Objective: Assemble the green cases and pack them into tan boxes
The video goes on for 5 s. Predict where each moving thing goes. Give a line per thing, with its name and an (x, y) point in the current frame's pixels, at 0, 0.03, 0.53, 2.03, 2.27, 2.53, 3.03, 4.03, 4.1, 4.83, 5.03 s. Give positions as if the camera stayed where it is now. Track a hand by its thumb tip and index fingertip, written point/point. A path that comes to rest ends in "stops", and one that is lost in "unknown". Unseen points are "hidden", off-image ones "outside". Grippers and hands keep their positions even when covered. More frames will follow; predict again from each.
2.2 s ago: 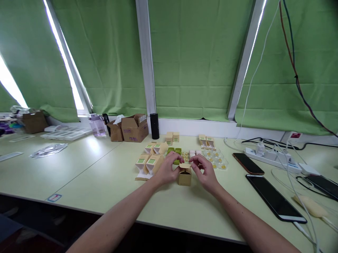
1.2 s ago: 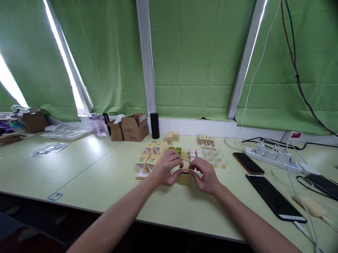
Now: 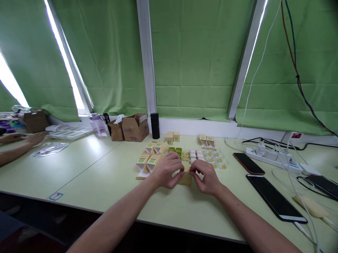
small tan cardboard box: (186, 176) (186, 176) (186, 176) (186, 174) (185, 174) (186, 174) (187, 173) (189, 174) (189, 174) (182, 141) (178, 138)
left hand: (183, 172)/(182, 174) (183, 172)/(182, 174) (183, 172)/(181, 176) (179, 159)/(178, 166) (179, 160)/(178, 169) (178, 160)/(175, 169) (180, 163)/(177, 171) (188, 177)/(193, 164) (187, 176)/(193, 166) (177, 142)/(184, 135) (176, 138)/(182, 132)
right hand: (193, 173)/(192, 175) (193, 173)/(192, 175) (193, 174)/(193, 178) (193, 174)/(193, 168) (194, 177)/(192, 169) (196, 173)/(194, 166) (196, 167)/(194, 162) (199, 176)/(196, 175) stops

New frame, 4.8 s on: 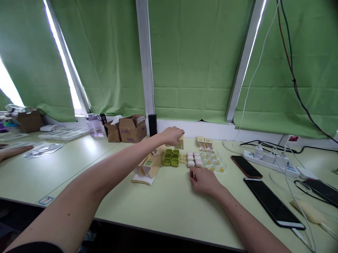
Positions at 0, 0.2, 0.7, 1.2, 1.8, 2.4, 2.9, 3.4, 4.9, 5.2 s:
green plastic case: (175, 163) (175, 163) (175, 163) (175, 163) (175, 163) (175, 163) (175, 163) (175, 164) (185, 163) (187, 162)
left hand: (175, 144)/(182, 138) (173, 140)/(179, 134) (174, 146)/(178, 141) (179, 153)/(180, 144) (179, 150)/(179, 144) (181, 148)/(179, 140) (174, 137)/(177, 137) (172, 165)/(171, 169) (178, 168)/(183, 163) (178, 166)/(184, 158)
right hand: (194, 179)/(192, 178) (193, 179)/(192, 178) (193, 179)/(192, 178) (192, 180)/(192, 178) (192, 180)/(192, 178) (192, 180)/(192, 178) (192, 180)/(192, 179) (192, 180)/(191, 179) (189, 169)/(188, 159) (190, 166)/(190, 158)

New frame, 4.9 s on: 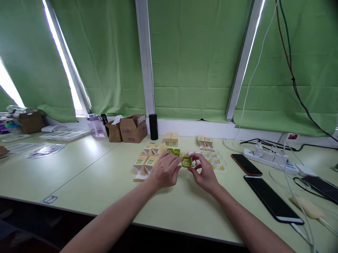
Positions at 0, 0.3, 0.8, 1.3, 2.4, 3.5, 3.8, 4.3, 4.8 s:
green plastic case: (186, 162) (188, 160) (187, 162) (187, 160) (181, 158) (176, 154) (176, 154) (177, 154) (179, 157)
left hand: (179, 166)/(184, 162) (179, 164)/(186, 156) (181, 164)/(187, 156) (185, 167)/(185, 157) (180, 164)/(182, 153) (175, 160)/(175, 149) (175, 160)/(175, 149) (177, 160)/(175, 149) (178, 163)/(178, 151)
right hand: (190, 167)/(189, 157) (191, 164)/(191, 157) (192, 160)/(191, 157) (188, 166)/(189, 157) (190, 163)/(188, 161) (189, 168)/(185, 167) (188, 170)/(185, 173) (191, 163)/(186, 162) (190, 158)/(189, 160)

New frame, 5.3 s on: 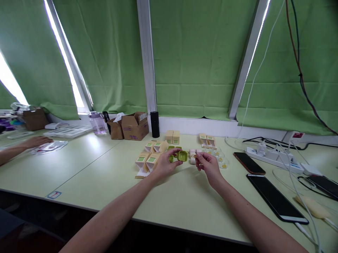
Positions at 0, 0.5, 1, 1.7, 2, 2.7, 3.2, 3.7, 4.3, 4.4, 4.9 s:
green plastic case: (182, 156) (182, 156) (184, 158) (186, 162) (187, 162) (187, 163) (186, 164) (186, 163) (187, 161) stops
small yellow plastic insert: (194, 157) (193, 157) (191, 159) (189, 162) (190, 162) hidden hidden hidden hidden hidden (183, 159)
left hand: (182, 162)/(182, 151) (182, 163)/(182, 151) (184, 164)/(184, 152) (187, 168)/(188, 157) (188, 169)/(189, 157) (188, 170)/(189, 158) (189, 170)/(190, 158) (187, 168)/(189, 157) (188, 169)/(188, 155) (187, 166)/(186, 153) (183, 160)/(184, 161)
right hand: (196, 152)/(196, 160) (193, 157)/(194, 154) (191, 159)/(191, 158) (193, 162)/(188, 161) (193, 162)/(188, 163) (192, 162)/(190, 165) (192, 162)/(189, 165) (193, 165)/(188, 162) (191, 167)/(185, 154) (191, 166)/(186, 153) (190, 164)/(188, 155)

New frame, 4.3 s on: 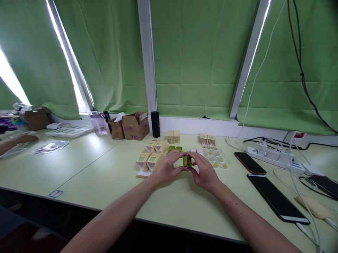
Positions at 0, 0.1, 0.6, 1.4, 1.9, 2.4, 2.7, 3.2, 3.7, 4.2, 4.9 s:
left hand: (189, 169)/(188, 154) (187, 166)/(187, 153) (183, 160)/(185, 161) (185, 160)/(184, 163) (184, 160)/(183, 163) (184, 159)/(183, 162) (184, 159)/(182, 162) (183, 158)/(181, 162) (178, 156)/(178, 153) (186, 165)/(188, 153) (186, 164)/(188, 154)

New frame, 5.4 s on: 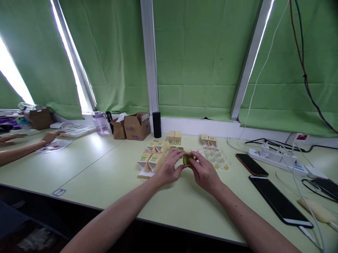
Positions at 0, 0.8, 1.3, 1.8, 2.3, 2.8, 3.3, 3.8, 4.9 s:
green plastic case: (188, 160) (188, 160) (188, 160) (188, 159) (188, 158) (187, 160) (190, 159) (189, 162) (181, 152)
left hand: (186, 164)/(189, 154) (187, 164)/(189, 154) (186, 164)/(189, 154) (187, 164)/(189, 153) (186, 161)/(187, 157) (184, 158)/(182, 168) (181, 157)/(184, 159) (188, 168)/(192, 156) (181, 157)/(182, 147)
right hand: (192, 164)/(185, 158) (192, 164)/(186, 161) (192, 164)/(186, 161) (192, 165)/(186, 157) (194, 165)/(190, 155) (194, 164)/(188, 156) (191, 164)/(190, 155) (191, 161)/(190, 156) (205, 161)/(203, 162)

